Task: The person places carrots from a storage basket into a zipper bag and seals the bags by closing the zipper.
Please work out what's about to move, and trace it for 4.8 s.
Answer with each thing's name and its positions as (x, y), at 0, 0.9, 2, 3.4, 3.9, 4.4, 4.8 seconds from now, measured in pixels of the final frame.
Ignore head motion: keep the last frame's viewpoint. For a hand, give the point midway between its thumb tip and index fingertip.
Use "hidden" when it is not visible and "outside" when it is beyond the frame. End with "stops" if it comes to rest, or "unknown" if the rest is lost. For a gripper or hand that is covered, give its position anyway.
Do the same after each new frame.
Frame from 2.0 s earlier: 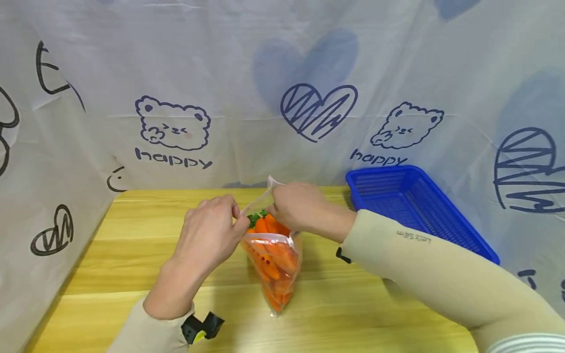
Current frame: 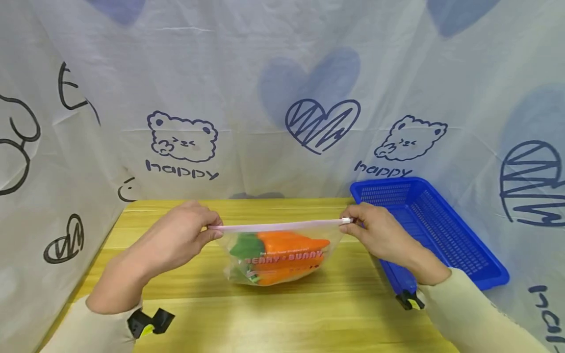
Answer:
orange toy carrot with green leaves: (286, 242) (274, 250) (274, 244) hidden (287, 243) stops
left hand: (223, 230) (209, 237) (261, 225) (319, 223) (311, 223) (309, 221) (300, 222)
right hand: (334, 226) (320, 231) (322, 227) (324, 225) stops

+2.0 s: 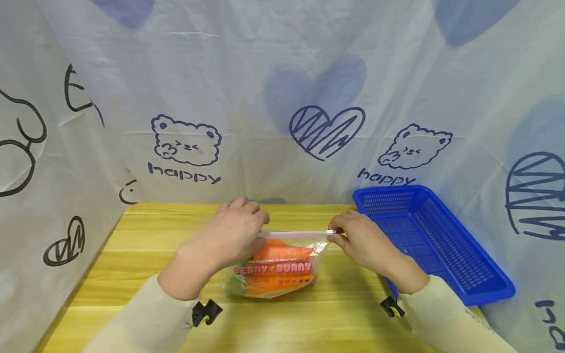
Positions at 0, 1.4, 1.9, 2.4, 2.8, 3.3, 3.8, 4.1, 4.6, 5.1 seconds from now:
orange toy carrot with green leaves: (276, 251) hidden (289, 250) (289, 253) (287, 252) (287, 252) (287, 252) stops
left hand: (263, 231) (322, 230) (314, 230) (312, 228) (303, 229) (297, 229) (291, 229) (284, 228) (271, 228) (245, 229)

